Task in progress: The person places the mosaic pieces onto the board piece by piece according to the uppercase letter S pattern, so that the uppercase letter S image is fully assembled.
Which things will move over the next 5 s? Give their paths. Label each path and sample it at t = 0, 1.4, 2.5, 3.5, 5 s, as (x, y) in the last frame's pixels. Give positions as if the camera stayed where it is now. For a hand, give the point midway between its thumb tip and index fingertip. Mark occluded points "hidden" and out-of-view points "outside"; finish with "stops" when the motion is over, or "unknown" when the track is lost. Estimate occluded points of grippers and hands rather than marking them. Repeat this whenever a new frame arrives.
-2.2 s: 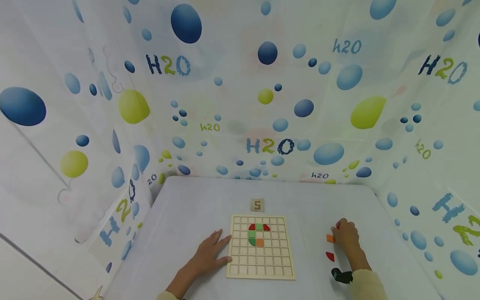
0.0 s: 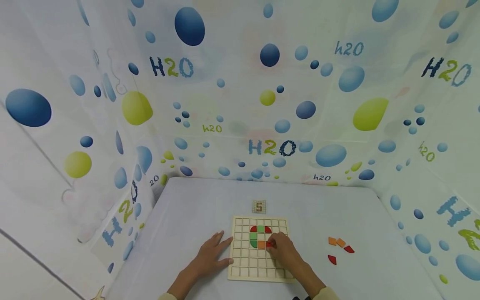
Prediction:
orange square mosaic piece: (332, 241) (332, 241) (332, 241) (315, 239) (268, 252)
right hand: (262, 247) (280, 243) (327, 241) (309, 239) (261, 256)

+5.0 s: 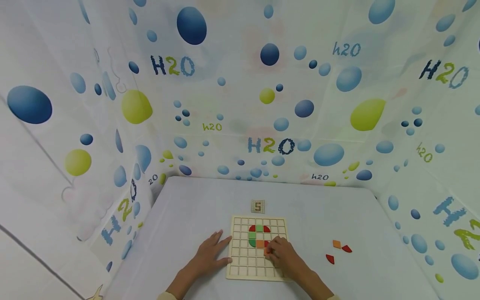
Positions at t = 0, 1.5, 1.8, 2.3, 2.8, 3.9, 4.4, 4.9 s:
right hand: (260, 255) (261, 253) (261, 253) (267, 253) (331, 246) (337, 247) (340, 249) (341, 251)

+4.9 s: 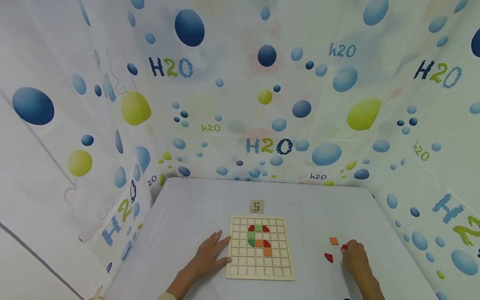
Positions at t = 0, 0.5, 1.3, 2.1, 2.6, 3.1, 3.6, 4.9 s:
red quarter-circle mosaic piece: (344, 247) (338, 239) (342, 244) (340, 245) (341, 246) (307, 242) (272, 252) (269, 260)
right hand: (340, 250) (336, 242) (333, 245) (334, 246) (333, 247) (299, 244) (263, 255) (260, 264)

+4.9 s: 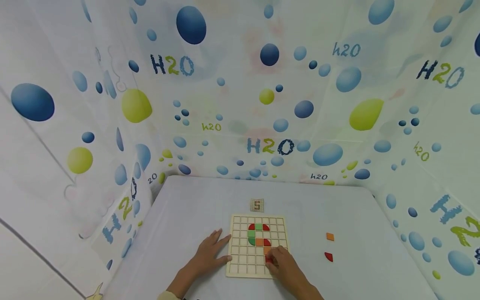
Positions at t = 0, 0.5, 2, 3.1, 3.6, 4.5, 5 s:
right hand: (259, 263) (259, 263) (261, 259) (259, 261) (260, 261) (262, 263) (308, 234)

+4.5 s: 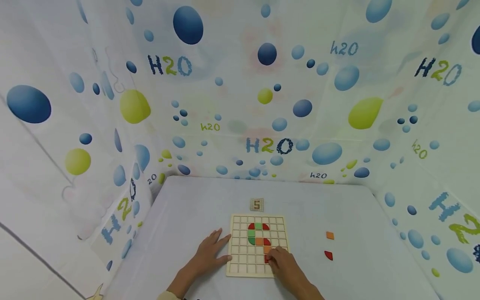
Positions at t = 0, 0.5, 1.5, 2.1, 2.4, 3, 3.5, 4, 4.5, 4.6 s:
orange square mosaic piece: (330, 235) (330, 235) (329, 236) (297, 236) (270, 247) (260, 257) stops
right hand: (262, 262) (307, 233) (323, 237) (290, 236) (264, 246) (252, 258) (252, 261) (265, 256) (313, 249) (317, 252)

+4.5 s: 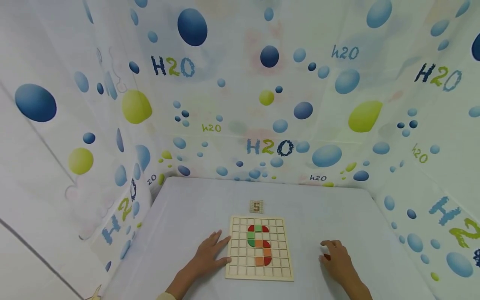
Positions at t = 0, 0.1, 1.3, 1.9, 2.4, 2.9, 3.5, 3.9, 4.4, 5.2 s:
red quarter-circle mosaic piece: (327, 257) (327, 257) (310, 251) (280, 251) (265, 255) (254, 259) (254, 261) stops
right hand: (313, 252) (317, 254) (302, 255) (269, 252) (254, 257) (246, 261) stops

